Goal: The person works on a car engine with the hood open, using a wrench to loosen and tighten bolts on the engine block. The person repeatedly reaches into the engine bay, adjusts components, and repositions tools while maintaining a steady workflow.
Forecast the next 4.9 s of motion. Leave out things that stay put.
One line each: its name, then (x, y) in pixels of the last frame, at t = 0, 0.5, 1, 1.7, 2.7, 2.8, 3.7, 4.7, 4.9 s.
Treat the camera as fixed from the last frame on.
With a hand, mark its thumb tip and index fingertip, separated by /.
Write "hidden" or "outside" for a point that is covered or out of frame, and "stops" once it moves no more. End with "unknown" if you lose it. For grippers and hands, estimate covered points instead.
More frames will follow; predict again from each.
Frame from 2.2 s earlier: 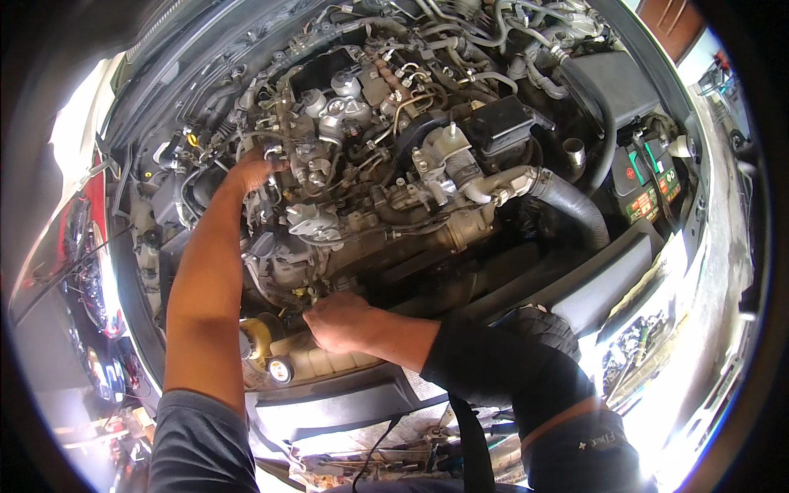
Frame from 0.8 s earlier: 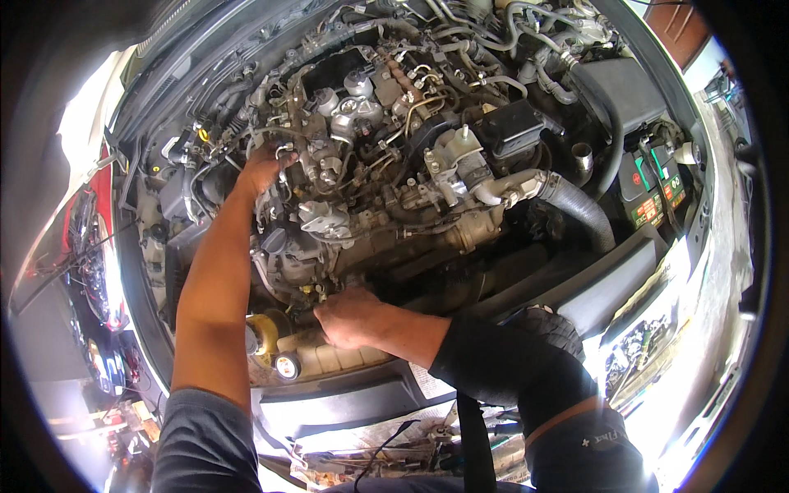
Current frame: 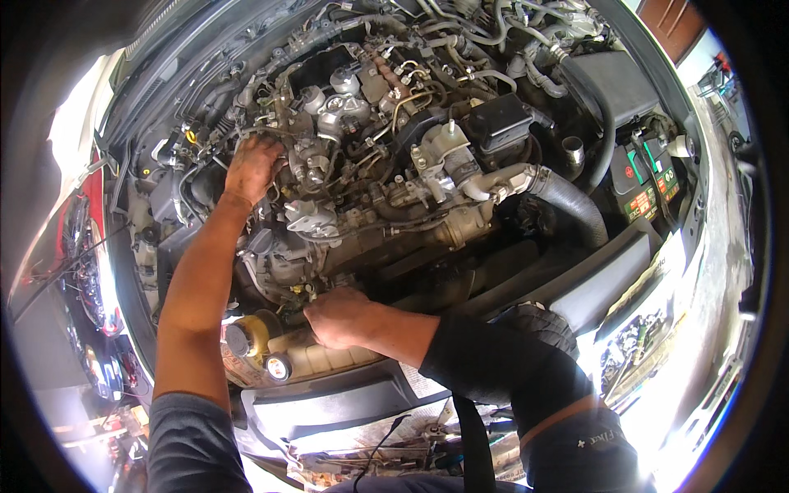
left hand: (278, 163)/(280, 149) (276, 165)/(279, 152) (277, 161)/(279, 147) (281, 157)/(266, 155) (282, 151)/(270, 154) (280, 152)/(267, 156) (281, 153)/(267, 155) (278, 167)/(261, 151) (276, 163)/(262, 149)

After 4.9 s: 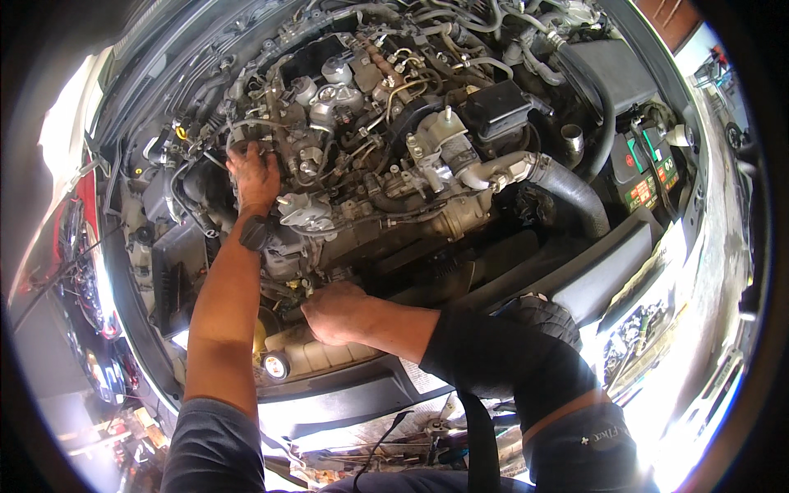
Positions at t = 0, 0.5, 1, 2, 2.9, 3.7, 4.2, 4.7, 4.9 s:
silver combination wrench: hidden hidden hidden hidden hidden (394, 416) (394, 416) (372, 405) (365, 412)
left hand: (268, 157)/(254, 143) (269, 156)/(254, 141) (231, 165)/(222, 158) (277, 384)/(254, 370) (277, 379)/(263, 374) (278, 365)/(257, 352) (272, 365)/(262, 357) (299, 405)/(277, 393) (342, 448)/(333, 439)
right hand: (329, 327)/(327, 318) (329, 327)/(327, 319) (323, 332)/(330, 316) (337, 317)/(344, 286) (330, 307)/(338, 264) (487, 327)/(497, 311) (446, 448)/(447, 438) (386, 430)/(384, 423) (378, 435)/(373, 428)

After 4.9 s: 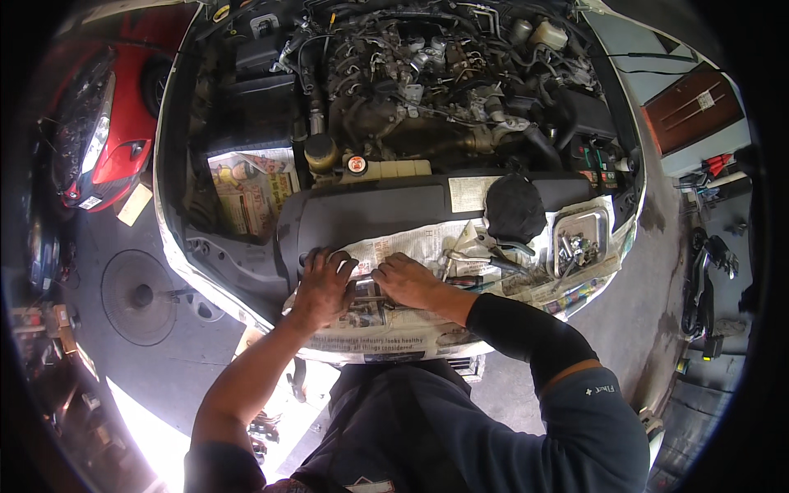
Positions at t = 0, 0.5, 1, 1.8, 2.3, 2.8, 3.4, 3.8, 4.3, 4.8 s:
silver combination wrench: (362, 277) (354, 189) (425, 48) (412, 46) (403, 39) (388, 30) (400, 30) (408, 16) (399, 26) (402, 16)
left hand: (351, 286)/(351, 268) (355, 187)/(369, 192) (384, 96)/(378, 97) (399, 97)/(383, 91) (400, 97)/(381, 91) stops
right hand: (384, 283)/(381, 276) (369, 226)/(369, 206) (439, 74)/(439, 63) (409, 47)/(410, 39) (401, 40)/(408, 34) (394, 28)/(398, 23) (401, 19)/(405, 11) (413, 2)/outside (399, 14)/(406, 11) (403, 5)/(414, 1)

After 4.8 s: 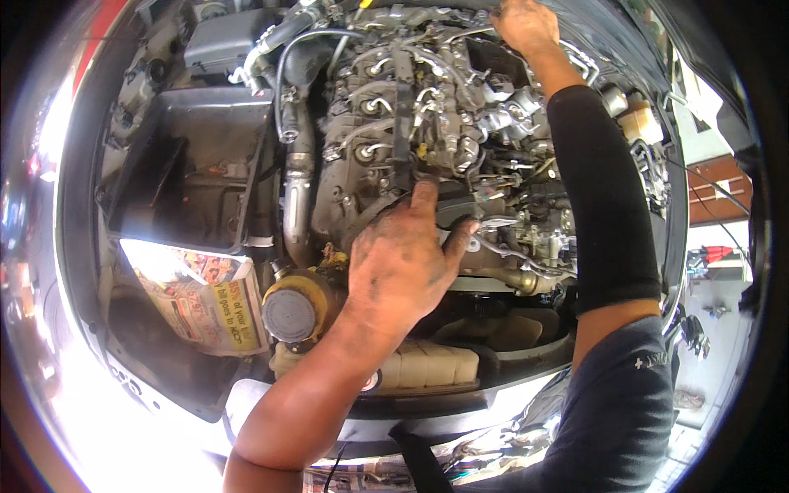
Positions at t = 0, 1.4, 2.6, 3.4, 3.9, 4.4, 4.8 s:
silver combination wrench: (480, 31) (473, 45) hidden (462, 28) (453, 26) (469, 31) (477, 32)
right hand: (489, 14)/(507, 15) (484, 30)/(499, 24) outside outside (459, 19)/(459, 30) (449, 28)/(449, 40) (454, 28)/(449, 34)

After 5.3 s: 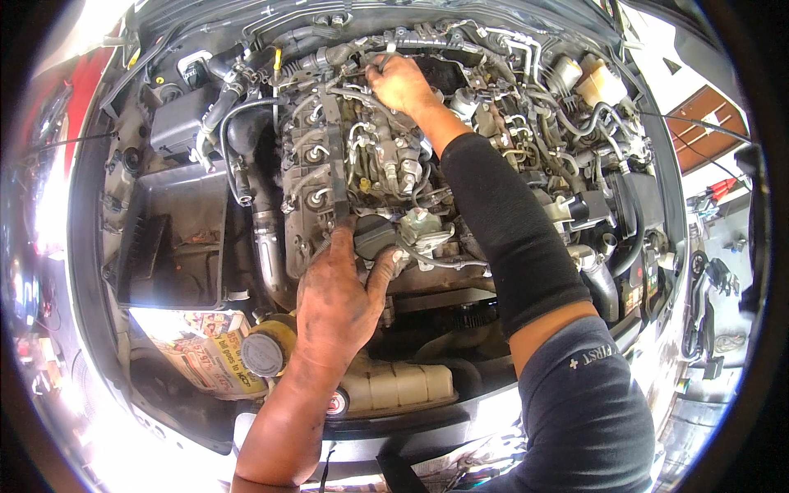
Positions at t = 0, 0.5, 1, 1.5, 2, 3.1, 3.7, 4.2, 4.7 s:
silver combination wrench: (383, 62) (397, 48) (375, 62) (363, 76) (372, 67) (370, 71) (363, 73) (348, 71) (337, 73)
left hand: (394, 253)/(355, 223) (389, 255)/(358, 228) (399, 255)/(355, 227) (393, 254)/(356, 228) (397, 253)/(357, 226) (397, 254)/(354, 227) (388, 257)/(354, 231) (386, 254)/(351, 225) (378, 250)/(342, 221)
right hand: (368, 65)/(375, 65) (371, 50)/(377, 63) (371, 88)/(372, 69) (367, 91)/(364, 71) (370, 88)/(367, 69) (367, 81)/(363, 67) (364, 91)/(364, 67) (356, 89)/(353, 74) (347, 87)/(347, 72)

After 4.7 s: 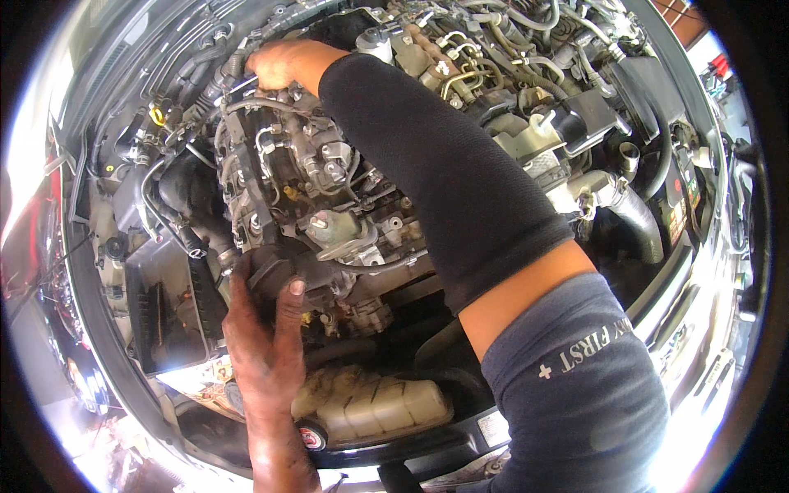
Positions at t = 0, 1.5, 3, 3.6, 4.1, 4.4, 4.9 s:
silver combination wrench: (247, 83) (245, 77) (270, 78) (271, 89) (271, 88) (275, 93) (281, 89)
left hand: (293, 279)/(258, 253) (304, 283)/(266, 254) (321, 273)/(279, 251) (320, 273)/(278, 247) (323, 271)/(282, 256) (330, 264)/(283, 244) (332, 257)/(291, 235)
right hand: (261, 91)/(259, 76) (256, 80)/(262, 61) (283, 98)/(287, 74) (280, 105)/(283, 81) (289, 79)/(291, 73) (292, 79)/(296, 73) (299, 83)/(300, 70)

